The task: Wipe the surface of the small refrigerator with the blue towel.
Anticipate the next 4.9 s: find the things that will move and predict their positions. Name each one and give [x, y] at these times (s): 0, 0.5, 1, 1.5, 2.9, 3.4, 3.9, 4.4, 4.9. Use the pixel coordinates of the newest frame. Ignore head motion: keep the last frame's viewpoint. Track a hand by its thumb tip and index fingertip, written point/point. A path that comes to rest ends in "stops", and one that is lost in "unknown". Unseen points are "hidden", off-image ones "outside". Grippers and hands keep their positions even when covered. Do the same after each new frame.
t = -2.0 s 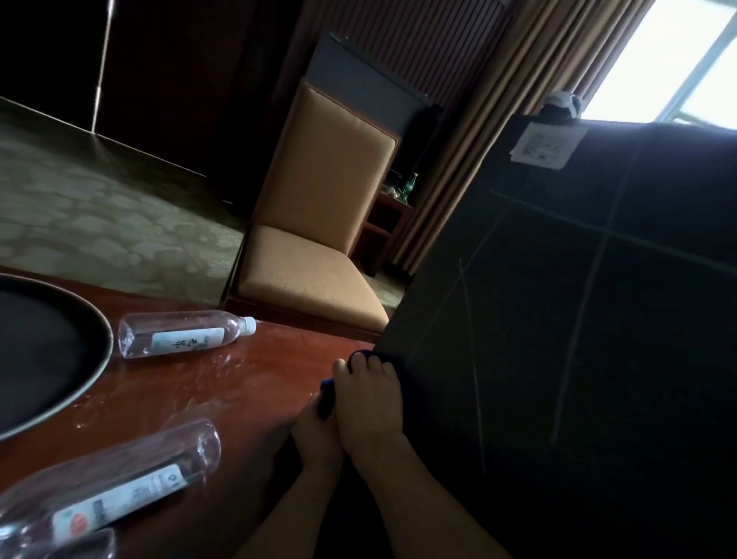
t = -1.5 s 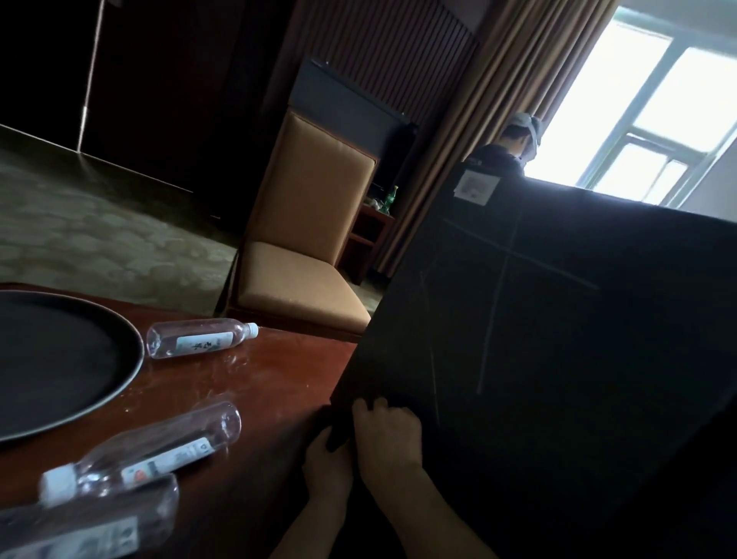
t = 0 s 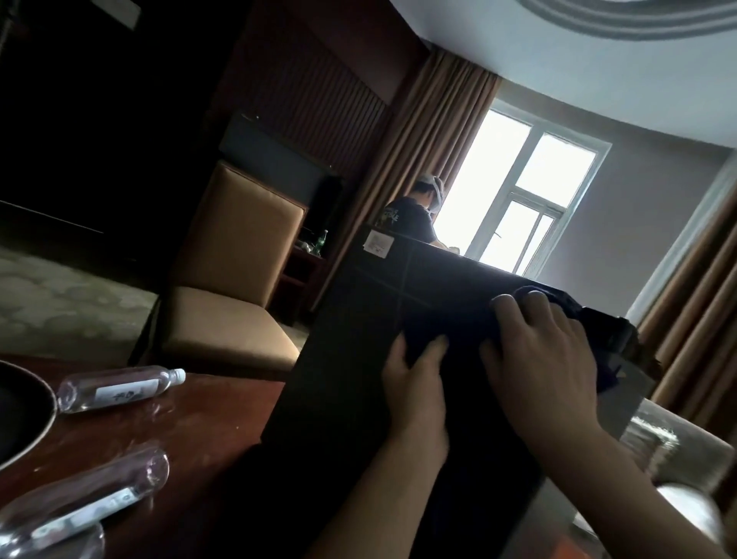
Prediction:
blue towel: [466, 357] [411, 267] [409, 267] [475, 459] [387, 259] [394, 364] [342, 281] [316, 330] [342, 432]
left hand: [450, 339]/[415, 324] [411, 274]/[391, 265] [409, 273]/[393, 264] [453, 396]/[419, 381] [389, 268]/[383, 264] [388, 356]/[377, 342] [341, 284]/[337, 279] [317, 335]/[315, 332] [337, 437]/[334, 423]
right hand: [500, 353]/[506, 319] [429, 265]/[436, 248] [415, 260]/[422, 231] [492, 381]/[487, 334] [405, 245]/[409, 236] [417, 354]/[421, 338] [350, 270]/[353, 251] [321, 316]/[319, 295] [353, 406]/[345, 380]

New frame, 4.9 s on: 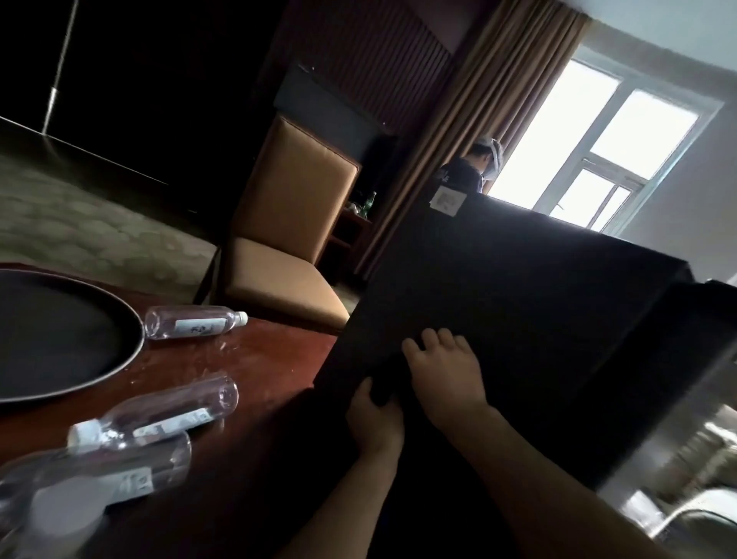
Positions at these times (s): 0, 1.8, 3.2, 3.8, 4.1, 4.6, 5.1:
blue towel: [398, 386] [331, 432] [538, 487] outside outside [515, 519] [626, 418]
left hand: [392, 391]/[389, 378] [341, 439]/[330, 430] [529, 426]/[518, 391] outside/[389, 553] outside/[386, 514] [504, 465]/[497, 457] [627, 350]/[593, 340]
right hand: [412, 363]/[405, 337] [345, 422]/[346, 406] [599, 430]/[607, 406] outside outside [551, 505]/[575, 490] [680, 387]/[719, 362]

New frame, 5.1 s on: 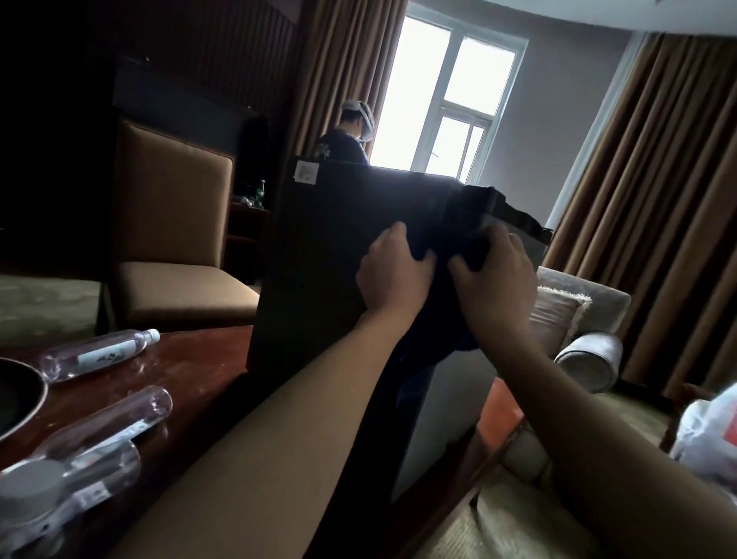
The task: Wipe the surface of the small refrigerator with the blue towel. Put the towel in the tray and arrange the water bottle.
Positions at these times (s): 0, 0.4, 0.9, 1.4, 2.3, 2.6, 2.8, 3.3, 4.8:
blue towel: [441, 288] [399, 400] [361, 483] [331, 451] [335, 459] [353, 419] [376, 375] [447, 261] [61, 33]
left hand: [432, 245]/[413, 246] [391, 369]/[376, 354] [346, 464]/[344, 453] [316, 437]/[316, 429] [320, 402]/[313, 393] [329, 375]/[316, 378] [354, 340]/[345, 336] [412, 246]/[404, 241] outside
right hand: [459, 257]/[477, 235] [404, 391]/[427, 374] [371, 481]/[387, 468] [341, 442]/[351, 417] [372, 437]/[373, 422] [385, 392]/[389, 383] [410, 347]/[416, 337] [481, 245]/[484, 231] [106, 52]/[140, 83]

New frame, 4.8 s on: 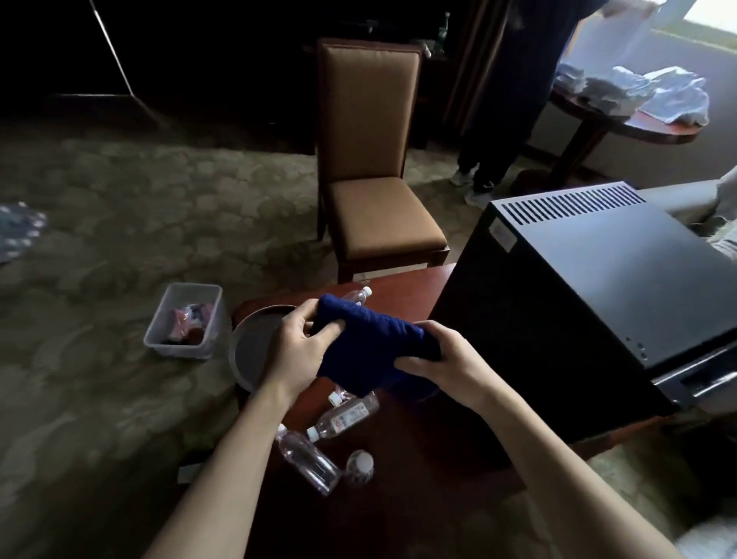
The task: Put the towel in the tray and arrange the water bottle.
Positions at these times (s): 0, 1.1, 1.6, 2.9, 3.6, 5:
blue towel: [372, 349] [290, 319] [294, 353] [295, 334] [307, 353] [289, 386]
left hand: [342, 320]/[348, 311] [261, 309]/[260, 313] [266, 334]/[269, 340] [261, 333]/[252, 314] [252, 348]/[265, 344] [262, 383]/[254, 385]
right hand: [394, 363]/[402, 338] [305, 266]/[295, 290] [306, 326]/[308, 334] [320, 323]/[312, 312] [344, 319]/[322, 314] [304, 370]/[308, 356]

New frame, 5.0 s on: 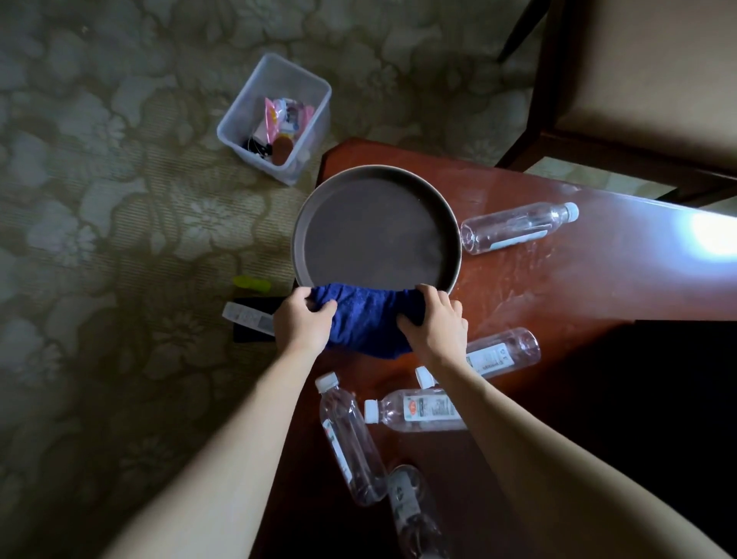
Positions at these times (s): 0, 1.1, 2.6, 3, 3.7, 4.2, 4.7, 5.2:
clear plastic bottle with white cap: [489, 356] [489, 356] [489, 356] [489, 356] [489, 356] [489, 356] [489, 356] [493, 398]
clear plastic bottle with white cap: [351, 440] [350, 440] [320, 245] [317, 254] [323, 256] [320, 265] stops
clear plastic bottle with white cap: [415, 513] [415, 513] [398, 209] [331, 196] [319, 206] [318, 217] stops
left hand: [330, 301]/[320, 294] [377, 450]/[334, 447] [341, 264]/[301, 230] [334, 269]/[301, 239] [342, 278]/[304, 242] [306, 299]/[280, 307] [452, 409]/[403, 382] [443, 444]/[405, 423]
right hand: [402, 313]/[416, 289] [454, 547]/[420, 466] [375, 234]/[407, 200] [314, 232]/[336, 190] [331, 254]/[335, 210] [465, 289]/[454, 282] [494, 366]/[486, 335] [499, 417]/[520, 397]

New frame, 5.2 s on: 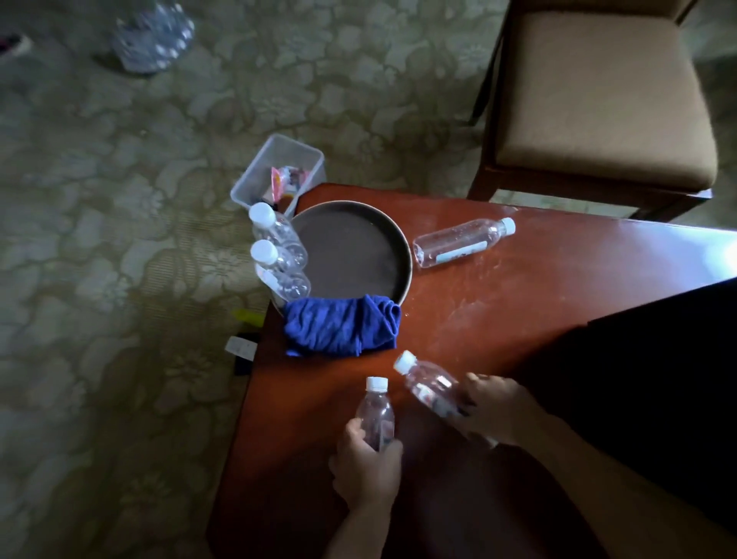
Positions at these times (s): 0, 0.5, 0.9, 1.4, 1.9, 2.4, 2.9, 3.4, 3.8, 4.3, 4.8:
clear plastic bottle with white cap: [461, 243] [461, 243] [461, 243] [461, 243] [461, 243] [461, 243] [461, 243] [461, 243] [461, 243] [457, 235] [381, 206]
clear plastic bottle with white cap: [440, 392] [429, 248] [394, 192] [345, 196] [338, 204] stops
clear plastic bottle with white cap: [375, 424] [362, 255] [311, 138] [297, 183] [300, 197] [300, 202] [295, 199] [302, 208] stops
left hand: [393, 438]/[361, 422] [392, 257]/[348, 242] [331, 156]/[303, 124] [298, 202]/[292, 181] [300, 217]/[299, 189] [296, 222]/[306, 182] [300, 217]/[310, 189] [270, 121]/[272, 116] [373, 65]/[378, 68] [424, 191]/[421, 199] [376, 239]/[367, 226]
right hand: [439, 405]/[469, 393] [412, 279]/[435, 269] [378, 212]/[403, 197] [335, 217]/[355, 199] [330, 222]/[347, 204] [329, 219]/[343, 198] [328, 220]/[342, 194] [348, 225]/[374, 199] [456, 198]/[482, 222] [454, 216]/[461, 246] [368, 222]/[387, 206]

